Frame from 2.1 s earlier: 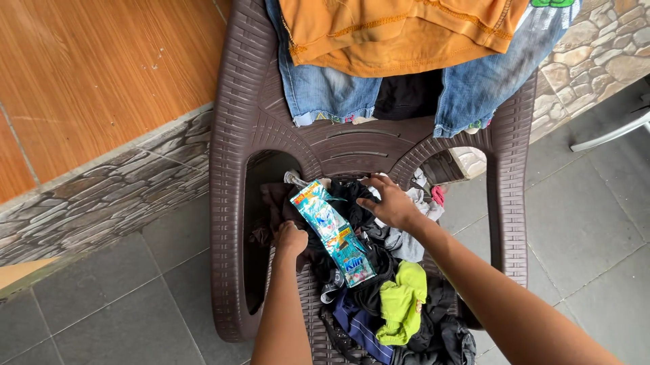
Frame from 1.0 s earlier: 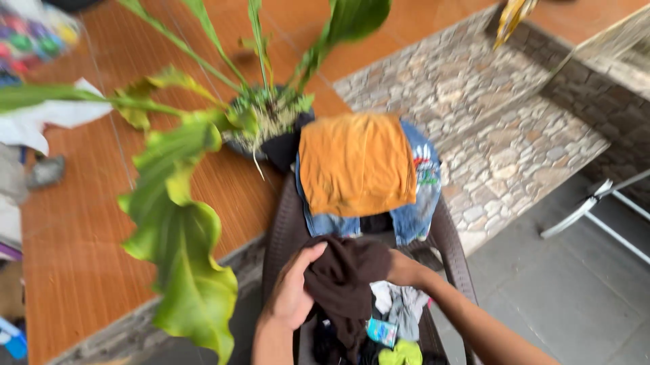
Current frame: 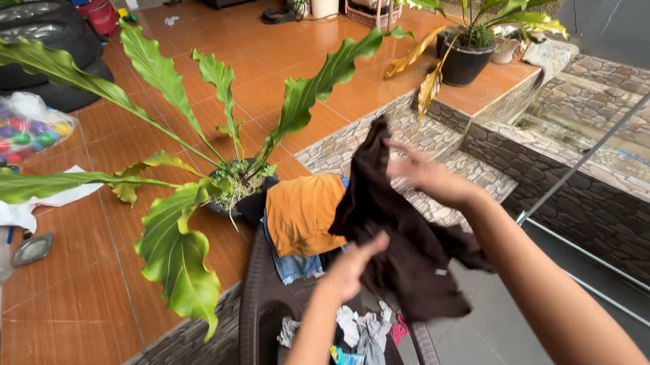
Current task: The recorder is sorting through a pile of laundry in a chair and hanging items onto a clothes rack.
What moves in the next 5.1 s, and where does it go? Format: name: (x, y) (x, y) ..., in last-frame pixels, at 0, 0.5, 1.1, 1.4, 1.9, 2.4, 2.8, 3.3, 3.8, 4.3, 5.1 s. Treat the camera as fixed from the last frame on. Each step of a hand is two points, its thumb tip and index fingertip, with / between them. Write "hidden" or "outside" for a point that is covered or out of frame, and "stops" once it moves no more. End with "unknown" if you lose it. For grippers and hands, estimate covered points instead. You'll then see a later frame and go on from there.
dark brown shirt: (396, 238) (337, 253) (324, 244) (330, 251) (311, 190) (311, 199) stops
black top: (315, 326) (315, 326) (315, 326) (315, 326) (315, 326) (315, 326) (315, 326) (325, 278) (319, 236) (336, 193) (386, 204)
left hand: (380, 240)/(370, 241) (315, 188)/(324, 191) (249, 220)/(262, 221) (235, 233)/(246, 232) (256, 172)/(267, 176) (312, 223)/(303, 213) (318, 262)/(304, 248) (323, 290)/(309, 277) (333, 284)/(318, 267) (339, 261)/(339, 262) (331, 240)/(335, 250)
right hand: (397, 173)/(390, 156) (391, 224)/(387, 221) (400, 235)/(394, 211) (409, 231)/(403, 220) (361, 166)/(377, 147) (360, 272)/(353, 268) (372, 301)/(362, 300) (355, 306)/(349, 303) (351, 266)/(349, 258) (373, 213)/(363, 199) (435, 156)/(425, 138)

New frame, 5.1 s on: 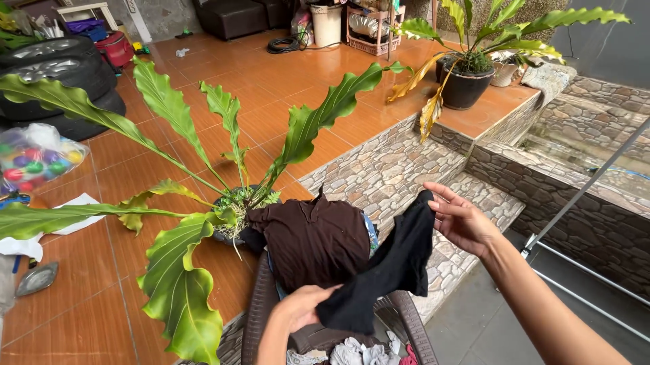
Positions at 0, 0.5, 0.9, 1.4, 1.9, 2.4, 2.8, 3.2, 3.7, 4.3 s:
black top: (386, 269) (367, 262) (367, 266) (365, 202) (358, 305) (334, 258) (347, 290) (330, 243) stops
left hand: (334, 283)/(338, 293) (289, 239)/(286, 227) (319, 294)/(324, 258) (288, 221)/(311, 185) (284, 278)/(285, 266) (276, 275)/(272, 263) (278, 237)/(273, 234) (289, 202)/(262, 185) (322, 283)/(302, 262) (346, 343)/(325, 323)
right hand: (435, 203)/(425, 184) (448, 201)/(441, 190) (431, 257)/(417, 240) (429, 197)/(410, 166) (424, 254)/(420, 259) (414, 255)/(411, 257) (396, 219)/(400, 228) (363, 216)/(371, 193) (395, 321)/(389, 309) outside

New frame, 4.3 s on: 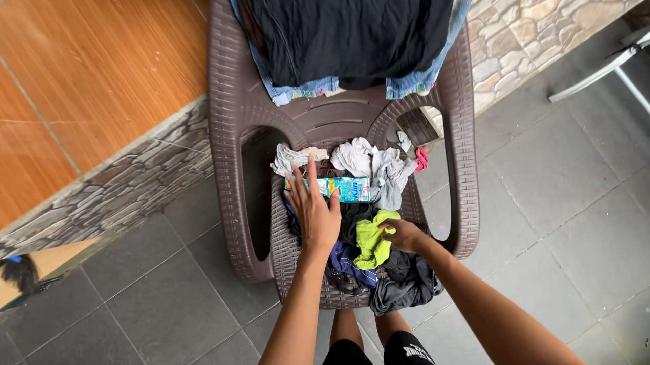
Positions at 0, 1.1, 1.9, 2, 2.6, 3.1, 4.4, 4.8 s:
lime green cloth: (375, 239) (378, 175) stops
small black garment: (353, 221) (360, 127) (348, 126) stops
dark underwear with grey band: (292, 247) (292, 247) (311, 180) (308, 182) (287, 185) stops
navy blue shorts: (350, 266) (350, 266) (338, 209) (340, 212) (329, 246) (278, 264) outside outside
black elastic-waist shorts: (398, 264) (398, 264) (398, 264) (398, 242) (392, 239) (351, 232) (394, 302) outside
left hand: (335, 191)/(307, 158) (326, 195)/(296, 169) (350, 198)/(341, 200) (350, 196)/(341, 204) (366, 251)/(347, 216) (307, 244)/(309, 222) (344, 245)/(252, 62) (221, 152)/(201, 57)
right hand: (380, 238)/(379, 226) (372, 211)/(370, 199) (372, 192)/(368, 195) (373, 201)/(371, 203) (400, 210)/(401, 210) (399, 183)/(396, 199) (435, 196)/(441, 162) (597, 147)/(558, 101)

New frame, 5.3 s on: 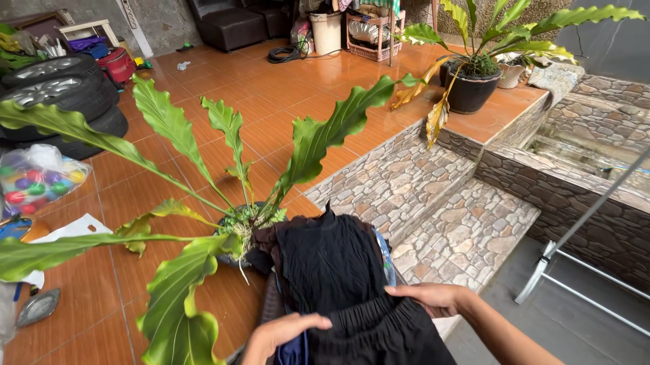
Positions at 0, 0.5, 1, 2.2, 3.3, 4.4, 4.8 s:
dark brown shirt: (266, 239) (266, 239) (266, 239) (266, 239) (319, 220) (318, 216) (305, 213)
navy blue shorts: (291, 350) (300, 245) (327, 291) (325, 234) (307, 244) (294, 237) (289, 235)
black elastic-waist shorts: (376, 333) (335, 226) (335, 226) (335, 226) (358, 228) (341, 252) (332, 254)
blue jeans with patches: (385, 259) (385, 259) (385, 259) (385, 259) (377, 192) (375, 170) (350, 156)
orange garment: hidden hidden hidden hidden (350, 227) (342, 241) (335, 246)
left hand: (323, 321)/(322, 329) (302, 234)/(287, 228) (278, 246)/(287, 238) (356, 233)/(338, 221) (311, 228)/(314, 232) (317, 228)/(305, 221) (316, 224)/(307, 217)
right hand: (387, 288)/(386, 306) (344, 255)/(348, 231) (370, 250)/(365, 248) (355, 248)/(367, 241) (361, 219)/(371, 217) (355, 204)/(350, 200) (333, 202)/(324, 200)

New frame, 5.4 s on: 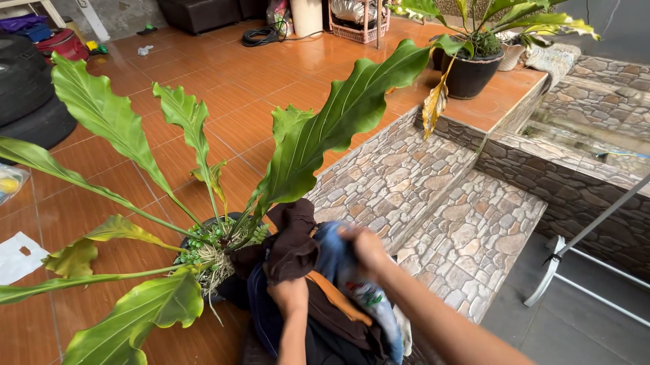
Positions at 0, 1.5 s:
dark brown shirt: (290, 248) (258, 286)
navy blue shorts: (262, 309) (325, 292)
black elastic-waist shorts: (330, 343) (408, 317)
blue jeans with patches: (350, 274) (610, 272)
left hand: (298, 257)/(284, 252) (434, 270)/(408, 241)
right hand: (343, 227)/(334, 223) outside

